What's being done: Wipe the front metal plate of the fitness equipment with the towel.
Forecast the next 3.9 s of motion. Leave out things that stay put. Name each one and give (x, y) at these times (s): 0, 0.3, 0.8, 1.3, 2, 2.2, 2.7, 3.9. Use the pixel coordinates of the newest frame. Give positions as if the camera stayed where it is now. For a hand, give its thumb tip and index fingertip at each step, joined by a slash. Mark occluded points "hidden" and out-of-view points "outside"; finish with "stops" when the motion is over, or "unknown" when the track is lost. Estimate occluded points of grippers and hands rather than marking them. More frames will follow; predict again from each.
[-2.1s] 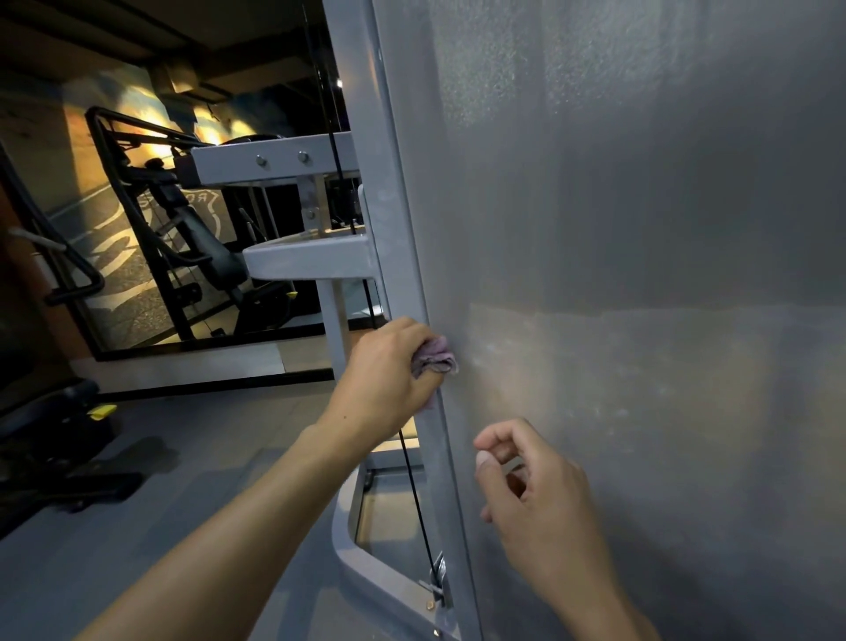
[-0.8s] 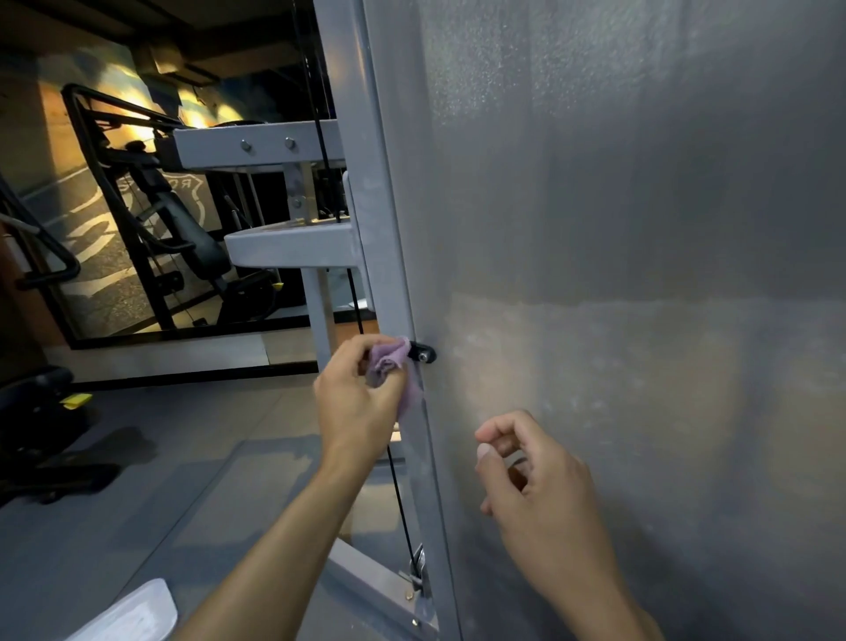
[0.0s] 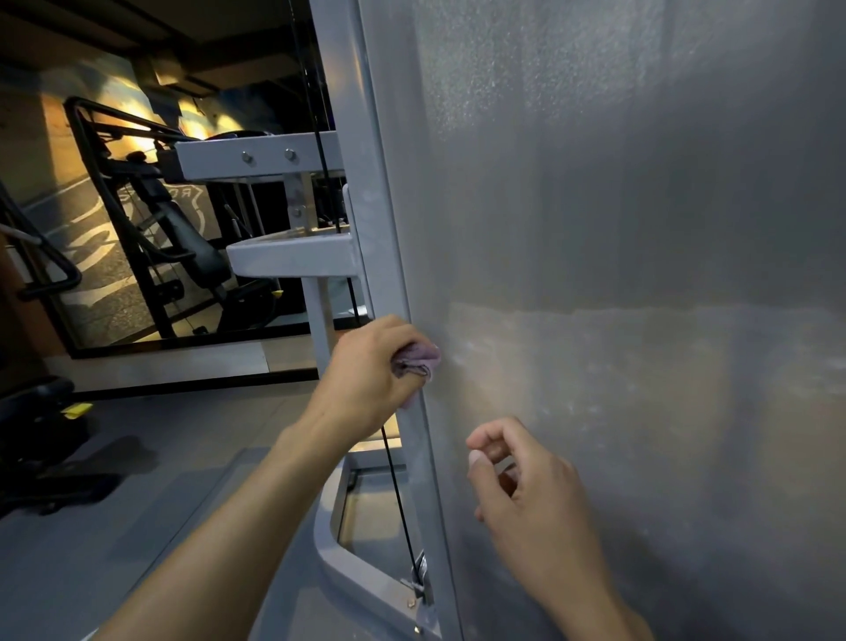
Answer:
small purple towel: (416, 359) (419, 416) (446, 412) (402, 295) (492, 330) (423, 317) (481, 377) (514, 485)
left hand: (421, 368)/(433, 356) (427, 411)/(426, 413) (443, 389)/(441, 388) (417, 281)/(409, 273) (503, 319)/(502, 308) (439, 293)/(434, 293) (485, 350)/(496, 350) (450, 406)/(497, 430)
right hand: (474, 457)/(472, 451) (476, 459)/(476, 453) (483, 455)/(483, 452) (511, 457)/(509, 452) (568, 470)/(564, 454) (578, 467)/(581, 455) (541, 433)/(550, 400) (542, 468)/(534, 466)

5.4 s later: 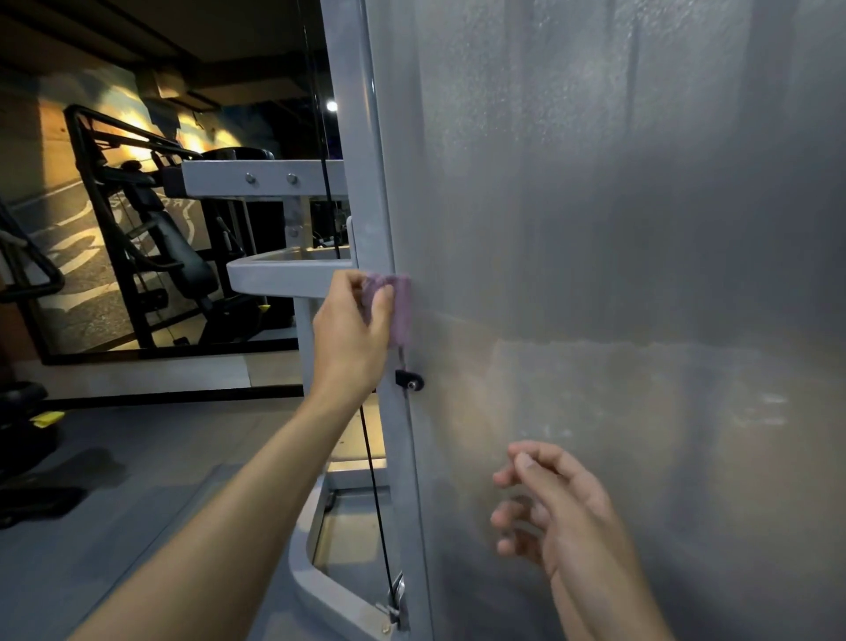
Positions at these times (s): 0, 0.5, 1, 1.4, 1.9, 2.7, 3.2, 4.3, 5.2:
small purple towel: (387, 304) (455, 324) (406, 318) (409, 332) (391, 339) (394, 352) (448, 363) (506, 346) (564, 322)
left hand: (387, 283)/(380, 282) (452, 328)/(450, 314) (407, 313)/(402, 305) (410, 332)/(408, 322) (390, 333)/(387, 326) (396, 358)/(393, 344) (457, 371)/(457, 354) (512, 346)/(515, 332) (562, 338)/(577, 308)
right hand: (511, 465)/(505, 459) (547, 440)/(545, 410) (674, 418)/(654, 346) (763, 241)/(734, 164) (786, 233)/(752, 158) (786, 232)/(751, 157) (790, 233)/(757, 158) outside/(844, 140) outside

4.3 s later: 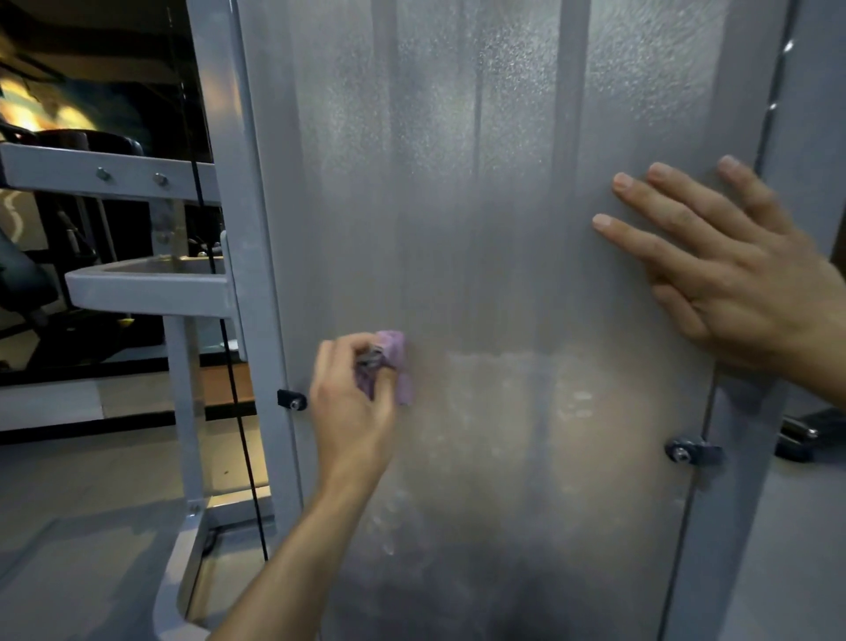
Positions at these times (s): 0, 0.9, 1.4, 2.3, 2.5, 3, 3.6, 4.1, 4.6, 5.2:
small purple towel: (383, 362) (433, 339) (547, 381) (639, 416) (597, 306) (643, 399) (786, 480) (736, 457) (668, 524) (739, 473)
left hand: (390, 361)/(391, 349) (432, 353)/(442, 327) (533, 398)/(554, 379) (632, 404)/(636, 411) (594, 306)/(596, 310) (634, 391)/(639, 398) (765, 472)/(793, 470) (712, 439)/(751, 438) (692, 497)/(696, 482) (635, 522)/(660, 513)
right hand: (659, 266)/(616, 205) (660, 267)/(617, 203) (661, 267)/(618, 203) (664, 264)/(620, 202) (664, 264)/(621, 202) (662, 269)/(618, 206) outside outside (706, 487)/(681, 489) (722, 458)/(722, 471)

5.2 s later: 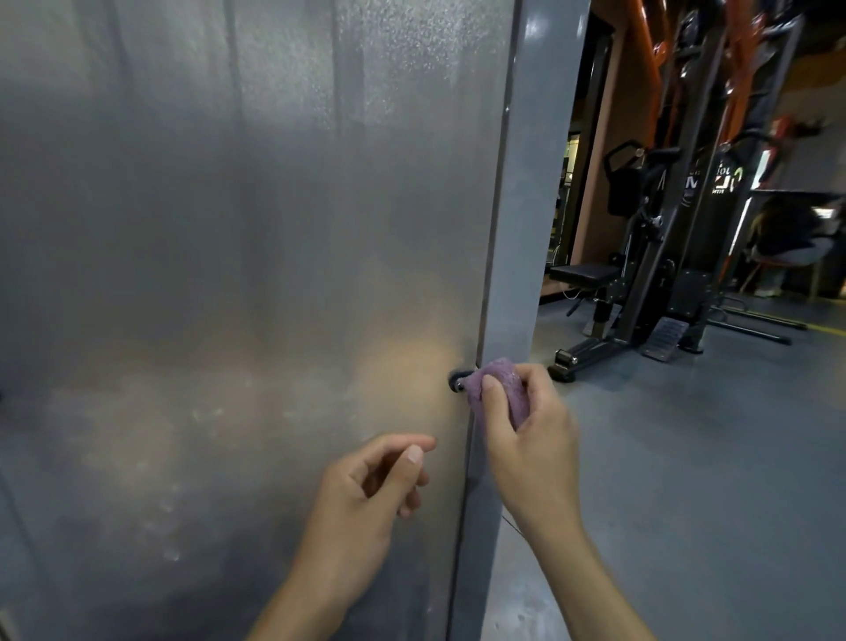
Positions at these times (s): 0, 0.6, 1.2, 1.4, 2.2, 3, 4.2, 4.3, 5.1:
small purple towel: (498, 391) (511, 399) (442, 404) (468, 389) (486, 377) (423, 359) (392, 392) (383, 422) (367, 398)
left hand: (416, 453)/(437, 439) (406, 455)/(428, 455) (388, 449)/(407, 450) (376, 449)/(396, 448) (379, 451)/(398, 455) (351, 440)/(371, 440) (322, 459)/(340, 457) (318, 458)/(337, 458) (271, 473)/(288, 478)
right hand: (488, 380)/(485, 392) (490, 391)/(504, 400) (431, 400)/(445, 413) (450, 384)/(459, 393) (470, 375)/(470, 397) (428, 355)/(434, 357) (403, 382)/(404, 393) (395, 404)/(401, 418) (351, 374)/(352, 370)

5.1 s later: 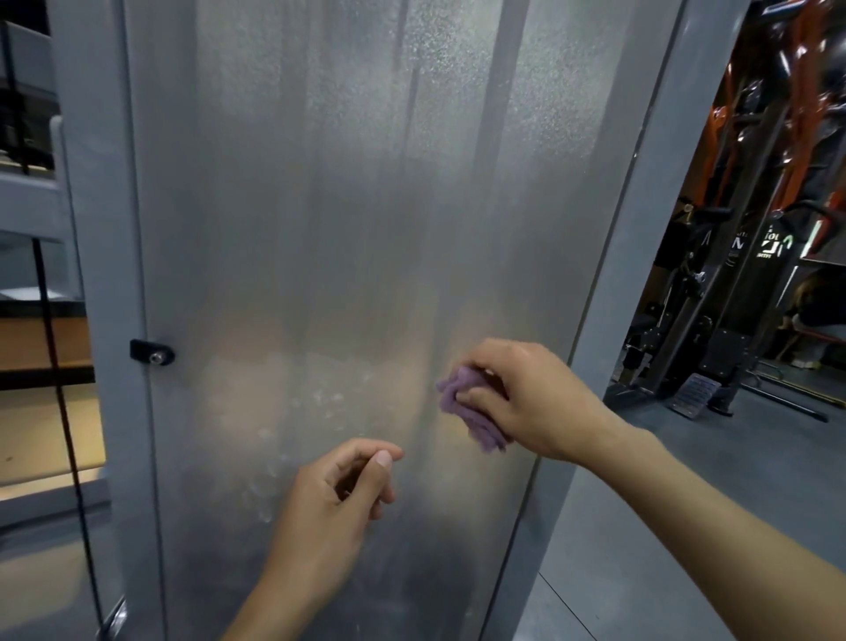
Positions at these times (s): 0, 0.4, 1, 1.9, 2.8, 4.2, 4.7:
small purple towel: (472, 406) (437, 379) (419, 454) (383, 439) (355, 387) (329, 336) (305, 326)
left hand: (383, 457)/(404, 462) (371, 465)/(389, 459) (356, 470)/(352, 419) (326, 475)/(312, 402) (293, 476)/(275, 403) (264, 464)/(237, 399) (252, 463)/(223, 401)
right hand: (462, 383)/(461, 379) (438, 369)/(457, 371) (427, 436)/(433, 447) (386, 416)/(402, 419) (355, 366)/(382, 373) (330, 296)/(357, 311) (304, 300)/(331, 307)

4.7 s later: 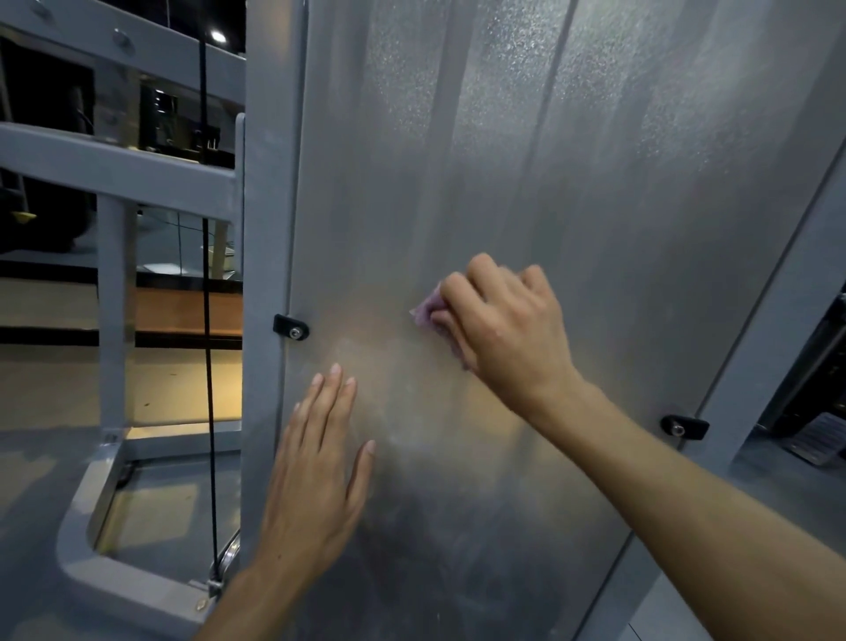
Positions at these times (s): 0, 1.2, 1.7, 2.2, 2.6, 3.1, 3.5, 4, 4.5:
small purple towel: (434, 315) (384, 344) (363, 323) (334, 350) (312, 375) (283, 406) (283, 424) (293, 396) (301, 374)
left hand: (369, 440)/(347, 378) (338, 430)/(311, 372) (325, 431)/(296, 374) (316, 431)/(284, 375) (298, 427)/(261, 374) (297, 430)/(256, 374) (294, 433)/(252, 379) (277, 428)/(256, 395) (271, 433)/(258, 407)
right hand: (437, 289)/(459, 299) (371, 314)/(400, 317) (360, 280)/(384, 296) (328, 314)/(344, 323) (311, 349)/(329, 355) (289, 391)/(302, 393) (295, 408)/(306, 415) (312, 378)/(314, 375) (306, 353)/(318, 353)

